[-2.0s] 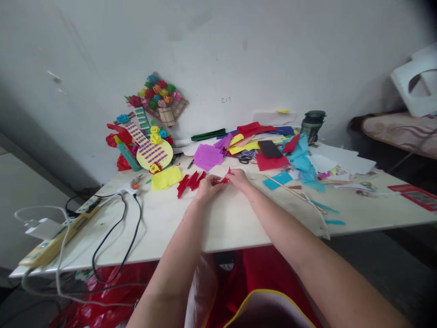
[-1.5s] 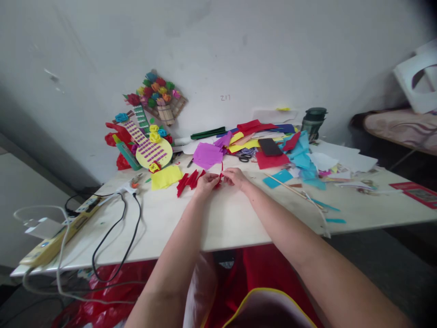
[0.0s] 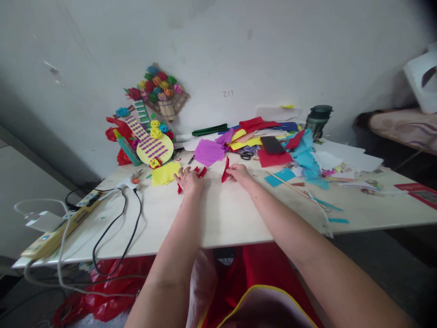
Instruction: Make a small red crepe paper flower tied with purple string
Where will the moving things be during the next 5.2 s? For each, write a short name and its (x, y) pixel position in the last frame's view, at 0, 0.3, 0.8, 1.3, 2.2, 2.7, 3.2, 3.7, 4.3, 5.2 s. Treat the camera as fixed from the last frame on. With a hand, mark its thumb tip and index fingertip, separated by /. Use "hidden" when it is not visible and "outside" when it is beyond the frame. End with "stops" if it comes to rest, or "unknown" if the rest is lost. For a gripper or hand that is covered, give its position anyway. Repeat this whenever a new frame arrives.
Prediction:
pleated red crepe paper strip: (225, 170) (225, 171) (226, 168) (226, 167) (223, 168) (222, 172) (222, 172) (222, 172) (221, 177) (218, 178)
pleated red crepe paper strip: (202, 172) (203, 165) (211, 166) (217, 168) (219, 172) (221, 174) (221, 175) (220, 175) (220, 178) (217, 179)
left hand: (200, 178)/(200, 176) (200, 170)/(202, 170) (211, 169)/(208, 170) (216, 172)/(212, 171) (218, 176)/(215, 173) (221, 177)/(218, 175) (220, 177)/(217, 175) (219, 177)/(217, 175) (221, 177)/(219, 173) (216, 177)/(214, 177)
right hand: (226, 171)/(228, 173) (226, 170)/(228, 172) (226, 167)/(229, 169) (226, 166)/(228, 168) (223, 168)/(226, 168) (224, 169)/(227, 169) (223, 170)/(227, 170) (224, 171)/(227, 170) (221, 174)/(225, 174) (219, 175)/(224, 178)

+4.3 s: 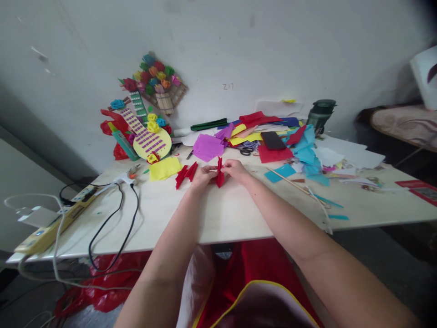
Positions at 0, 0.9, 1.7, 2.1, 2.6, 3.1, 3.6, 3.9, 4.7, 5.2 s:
right hand: (221, 170)/(224, 170) (218, 171)/(223, 173) (219, 172)/(221, 173) (220, 172)/(222, 173) (221, 172)/(222, 173) (219, 171)/(222, 173) (218, 171)/(219, 161) (218, 171)/(218, 160) (218, 172)/(219, 171) (217, 174)/(218, 171)

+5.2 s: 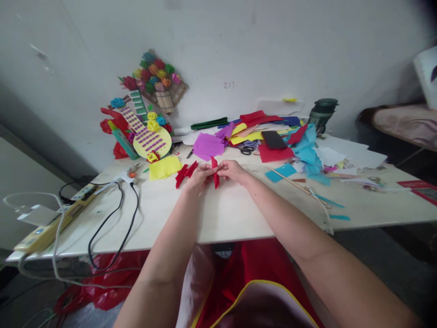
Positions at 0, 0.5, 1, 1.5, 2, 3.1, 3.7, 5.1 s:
pleated red crepe paper strip: (216, 172) (214, 169) (214, 170) (212, 168) (211, 168) (212, 169) (210, 168) (219, 159)
pleated red crepe paper strip: (216, 172) (213, 169) (213, 170) (212, 168) (210, 168) (211, 169) (210, 168) (217, 158)
left hand: (217, 170)/(213, 170) (215, 165)/(210, 167) (215, 165)/(212, 168) (211, 161)/(208, 166) (208, 159)/(206, 166) (211, 162)/(209, 167) (204, 159)/(203, 167) (183, 158)/(187, 161)
right hand: (217, 173)/(218, 171) (210, 175)/(218, 175) (213, 173)/(219, 174) (214, 173)/(217, 172) (210, 171)/(217, 174) (212, 171)/(219, 174) (211, 171)/(217, 174) (222, 160)/(223, 165)

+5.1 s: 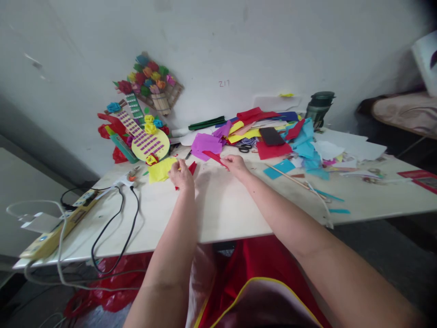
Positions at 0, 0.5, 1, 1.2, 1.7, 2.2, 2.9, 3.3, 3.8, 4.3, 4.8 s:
pleated red crepe paper strip: (216, 159) (225, 163) (225, 163) (225, 163) (220, 159) (218, 165) stops
pleated red crepe paper strip: (215, 158) (224, 163) (224, 163) (223, 163) hidden hidden hidden hidden hidden hidden hidden
pleated red crepe paper strip: (193, 168) (193, 168) (193, 167) (194, 164) (212, 162) (214, 165) (214, 166) (212, 165) (211, 165) (208, 164) (212, 165)
left hand: (181, 160)/(185, 162) (194, 170)/(189, 169) (191, 173)/(191, 173) (193, 169)/(192, 170) (210, 162)/(206, 165) (212, 162)/(211, 164) (214, 166)/(211, 164) (213, 165)/(209, 168) (211, 164)/(207, 167) (210, 162)/(205, 166) (213, 165)/(210, 166)
right hand: (220, 160)/(221, 164) (231, 162)/(230, 163) (231, 162)/(232, 161) (231, 159)/(230, 159) (217, 158)/(217, 162) stops

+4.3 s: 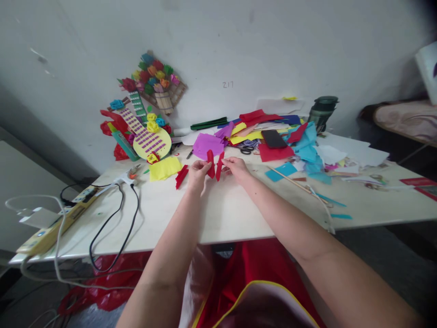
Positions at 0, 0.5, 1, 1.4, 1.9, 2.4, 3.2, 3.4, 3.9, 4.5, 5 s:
pleated red crepe paper strip: (211, 164) (215, 165) (217, 168) (217, 168) (218, 168) (219, 169) (217, 166) (218, 168) (217, 174) (217, 172) (214, 170)
left hand: (213, 163)/(206, 166) (215, 165)/(211, 167) (217, 166)/(216, 166) (216, 165)/(215, 166) (217, 166)/(216, 169) (217, 168)/(217, 171) (216, 167)/(218, 171) (201, 160)/(202, 162) (215, 171)/(215, 168) (215, 173)/(214, 170) (213, 170)/(210, 169)
right hand: (221, 160)/(222, 162) (220, 160)/(220, 163) (220, 162)/(217, 162) (219, 164)/(216, 163) (218, 164)/(215, 163) (219, 164)/(216, 164) (221, 172)/(214, 168) (222, 170)/(215, 169) (220, 174)/(216, 173) (220, 172)/(219, 174) (219, 169)/(218, 169)

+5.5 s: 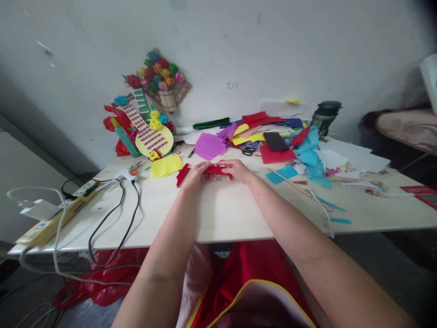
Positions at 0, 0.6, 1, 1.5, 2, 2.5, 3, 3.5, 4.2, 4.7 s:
right hand: (222, 170)/(215, 165) (221, 170)/(215, 165) (221, 170)/(215, 166) (220, 171)/(215, 166) (225, 156)/(221, 164) (221, 168)/(221, 168) stops

